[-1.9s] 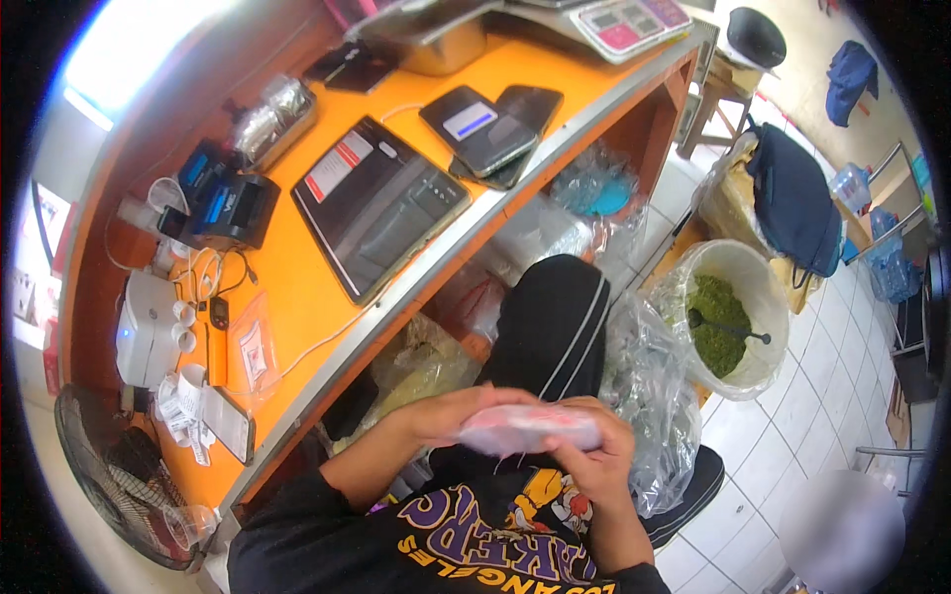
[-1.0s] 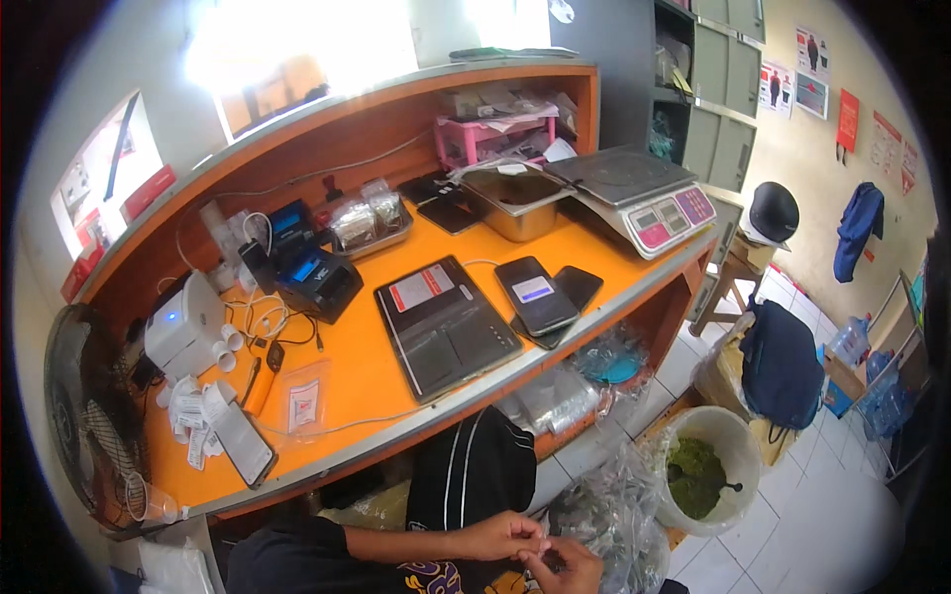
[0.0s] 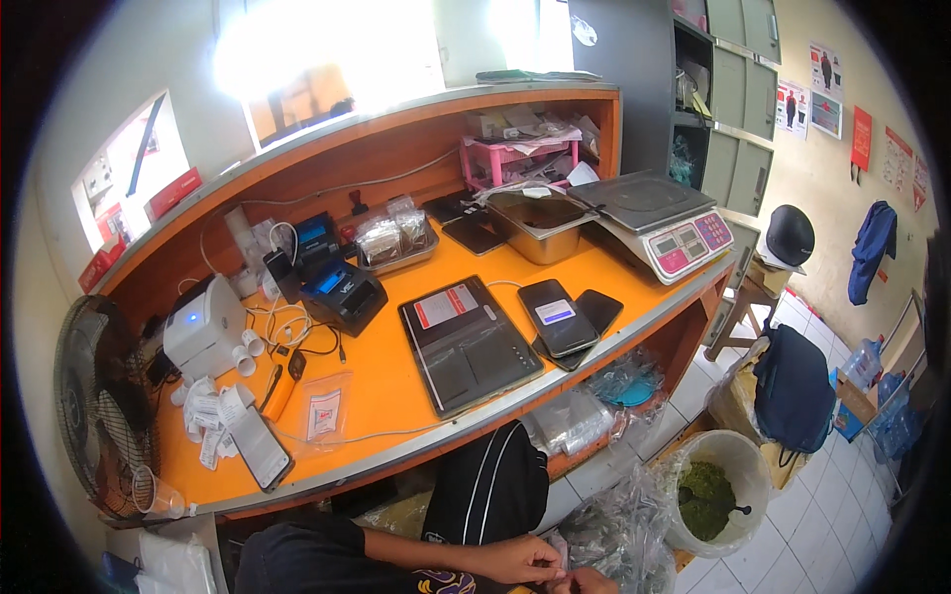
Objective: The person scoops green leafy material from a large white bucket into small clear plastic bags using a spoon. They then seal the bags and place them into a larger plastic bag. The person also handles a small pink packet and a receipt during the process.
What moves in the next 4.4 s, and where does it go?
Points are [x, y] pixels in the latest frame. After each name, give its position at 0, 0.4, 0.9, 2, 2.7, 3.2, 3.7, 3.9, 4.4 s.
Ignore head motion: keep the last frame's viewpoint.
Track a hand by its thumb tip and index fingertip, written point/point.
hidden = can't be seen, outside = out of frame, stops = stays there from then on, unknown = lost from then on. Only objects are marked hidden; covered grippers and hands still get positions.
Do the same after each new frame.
labelled pack of zip bags: [559, 552] [573, 555] [607, 531] [579, 496] [583, 514] [583, 523] [585, 533] stops
left hand: [561, 577]/[546, 581] [562, 550]/[548, 551] [501, 525]/[511, 483] [558, 539]/[586, 465] [551, 523]/[605, 536] [551, 537]/[599, 540] [552, 554]/[594, 548] stops
right hand: [572, 576]/[573, 579] [595, 553]/[604, 543] [631, 533]/[637, 517] [615, 512]/[617, 490] [624, 517]/[632, 494] [616, 527]/[634, 506] [601, 539]/[623, 510] [600, 550]/[621, 519] [599, 552]/[623, 520]

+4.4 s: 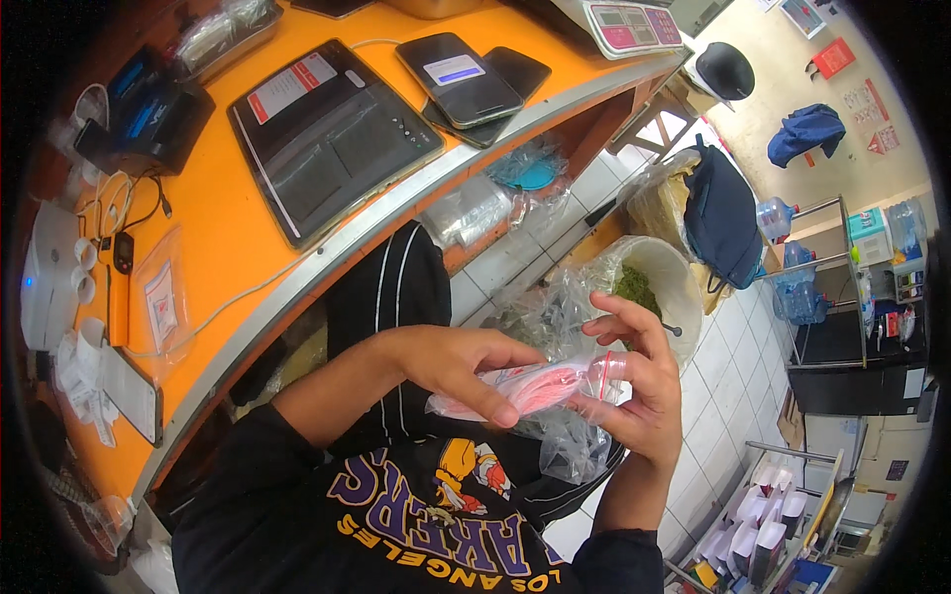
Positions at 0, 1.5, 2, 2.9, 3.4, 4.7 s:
labelled pack of zip bags: [532, 389] [526, 392] [528, 391] [203, 177] [192, 222] [192, 222]
stack of small pink-edged zip bags: hidden hidden hidden [622, 320] [524, 419] [528, 362]
left hand: [513, 429]/[544, 402] [493, 433]/[541, 386] [498, 432]/[555, 367] [217, 222]/[146, 174] [530, 416]/[566, 410] [535, 330]/[539, 305]
right hand: [561, 413]/[587, 371] [546, 414]/[552, 381] [550, 414]/[557, 376] [648, 324]/[656, 309] [545, 419]/[545, 408] [529, 388]/[521, 381]

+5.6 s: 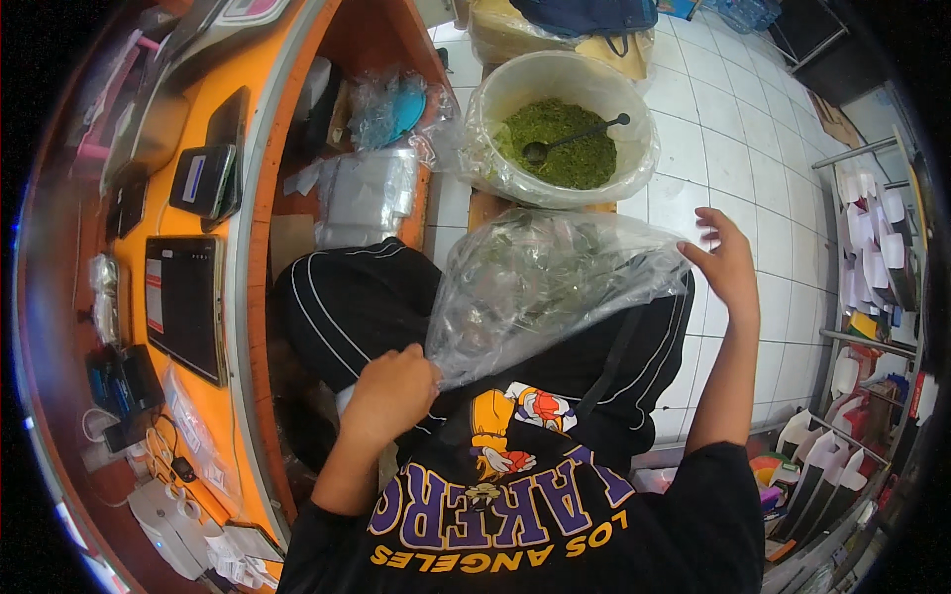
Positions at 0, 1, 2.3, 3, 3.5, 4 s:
stack of small pink-edged zip bags: hidden hidden [526, 246] [570, 270] [539, 243] [533, 254]
small clear zip bag: hidden hidden hidden hidden [574, 281] [600, 230]
left hand: [434, 388]/[428, 382] [477, 250]/[462, 183] [534, 209]/[544, 171] [558, 198]/[575, 188] [518, 177]/[539, 179] [555, 187]/[564, 206]
right hand: [694, 233]/[700, 213] [606, 354]/[567, 285] [540, 262]/[526, 280] [637, 211]/[631, 209] [607, 286]/[605, 264] [653, 198]/[662, 190]

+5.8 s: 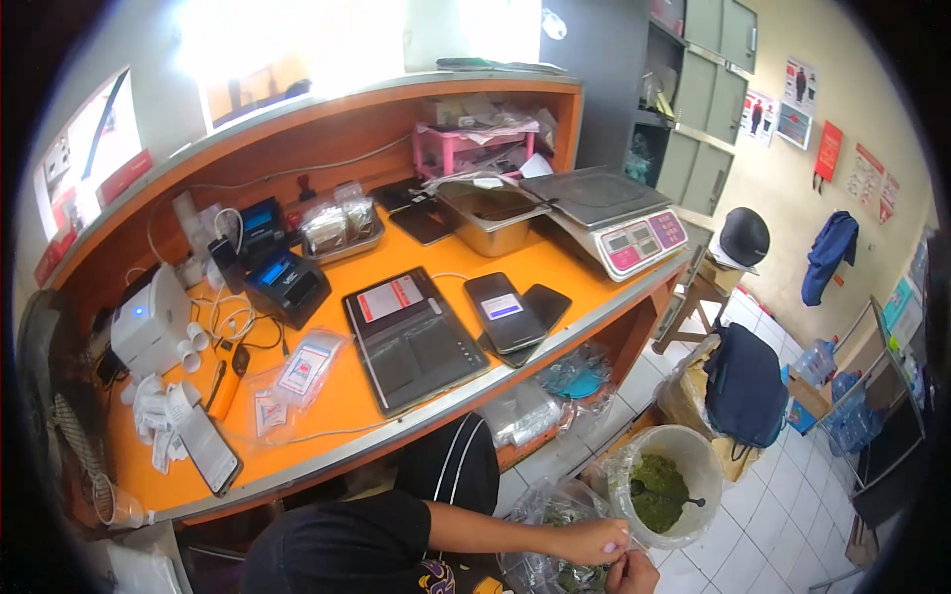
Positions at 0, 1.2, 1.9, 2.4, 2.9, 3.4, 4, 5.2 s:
stack of small pink-edged zip bags: [611, 546] [605, 506] [597, 514] [601, 521] [600, 514] [597, 515] [599, 501] [580, 520]
small clear zip bag: [630, 551] [622, 539] [609, 545] [610, 551] [606, 545] [605, 544] [616, 547] [592, 549]
left hand: [617, 556]/[609, 553] [615, 529]/[620, 525] [604, 537]/[608, 533] [607, 539]/[606, 540] [606, 533]/[605, 536] [602, 534]/[603, 536] [608, 515]/[618, 514] [575, 551]/[598, 540]
right hand: [624, 558]/[624, 558] [638, 543]/[641, 538] [625, 553]/[622, 550] [623, 556]/[621, 552] [618, 553]/[616, 548] [616, 554]/[614, 548] [638, 558]/[636, 554] [584, 579]/[599, 553]

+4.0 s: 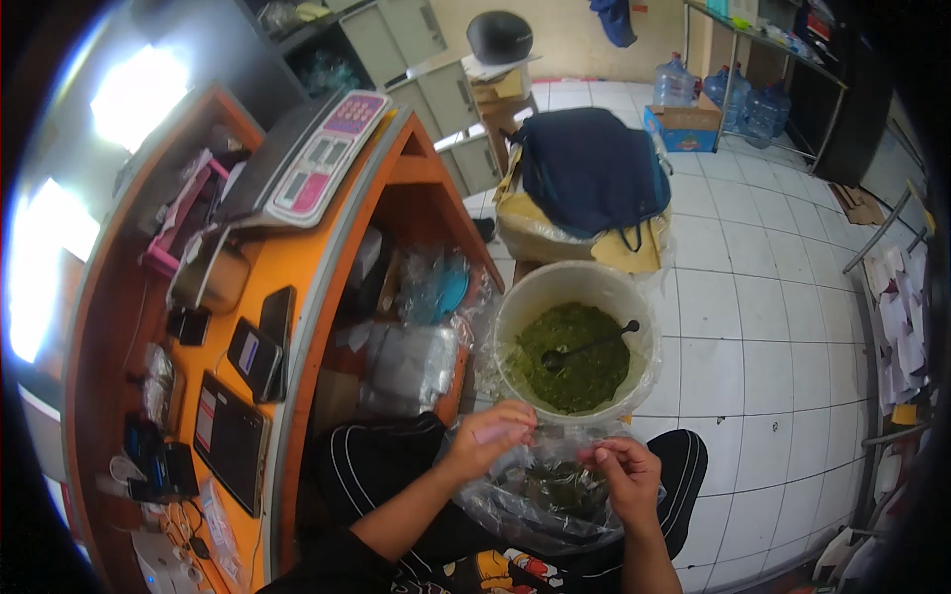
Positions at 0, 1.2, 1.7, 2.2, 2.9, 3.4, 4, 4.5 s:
stack of small pink-edged zip bags: [498, 432] [501, 460] [507, 467] [488, 459] [507, 474] [502, 461] [494, 357] [529, 342]
black long-handled spoon: [588, 345] [588, 345] [588, 345] [579, 351] [593, 362] [589, 343] [583, 312] [590, 319]
small clear zip bag: [565, 457] [532, 485] [518, 487] [516, 474] [534, 488] [531, 476] [516, 350] [545, 333]
left hand: [521, 439]/[532, 429] [515, 500]/[542, 462] [515, 513]/[550, 462] [506, 506]/[537, 458] [520, 519]/[555, 472] [518, 502]/[548, 454] [526, 374]/[509, 329] [553, 351]/[535, 304]
right hand: [601, 451]/[596, 448] [540, 528]/[539, 489] [516, 525]/[522, 497] [587, 346]/[589, 340] [578, 387]/[573, 384] [575, 376]/[569, 383] [594, 319]/[590, 328] [598, 324]/[610, 324]

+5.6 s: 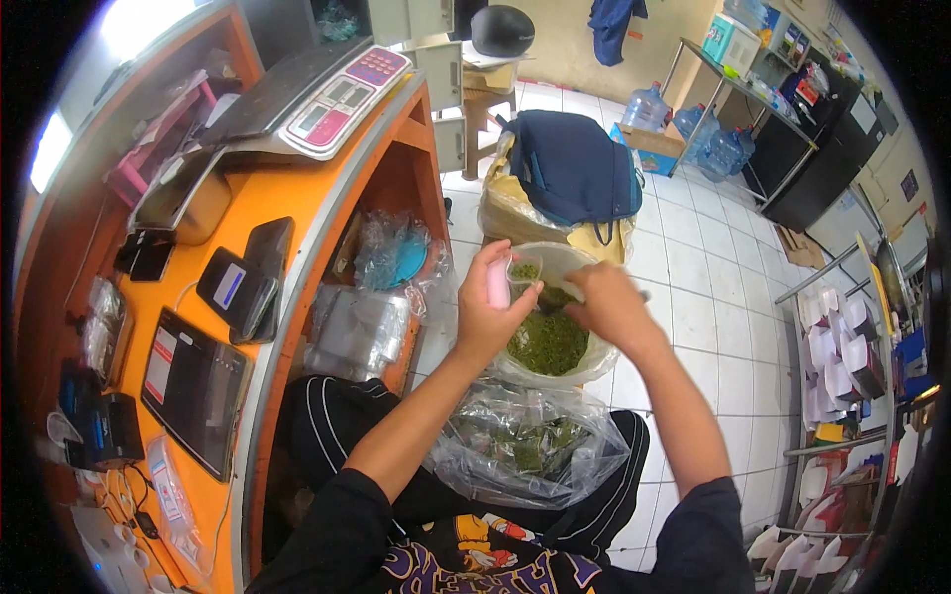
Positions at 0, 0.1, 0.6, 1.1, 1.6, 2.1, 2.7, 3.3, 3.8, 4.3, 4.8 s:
stack of small pink-edged zip bags: [498, 285] [492, 288] [444, 338] [423, 365] [425, 401] [467, 410] [437, 379] [497, 406] [482, 414] [476, 383] [479, 388]
black long-handled spoon: [582, 300] [576, 303] [545, 317] stops
small clear zip bag: [523, 276] [517, 281] [487, 347] [478, 372] [469, 413] [514, 435] [533, 454] hidden hidden hidden hidden
small clear zip bag: hidden hidden hidden hidden hidden hidden hidden [525, 420] [518, 407] [512, 394] [507, 411]
left hand: [537, 289]/[508, 242] [531, 294]/[500, 245] [480, 345]/[488, 331] [457, 357]/[461, 350] [469, 410]/[465, 397] [501, 425]/[510, 412] [441, 350]/[456, 316] [514, 404]/[526, 374] [496, 380]/[511, 362] [502, 378]/[513, 387] [508, 392]/[504, 399]
right hand: [567, 298]/[570, 280] [526, 310]/[524, 271] [490, 358]/[492, 325] [496, 364]/[500, 360] [475, 409]/[482, 401] [507, 436]/[518, 432] [548, 452]/[557, 463] [520, 426]/[536, 400] [553, 390]/[554, 382] [531, 401]/[522, 393] [506, 419]/[510, 397]

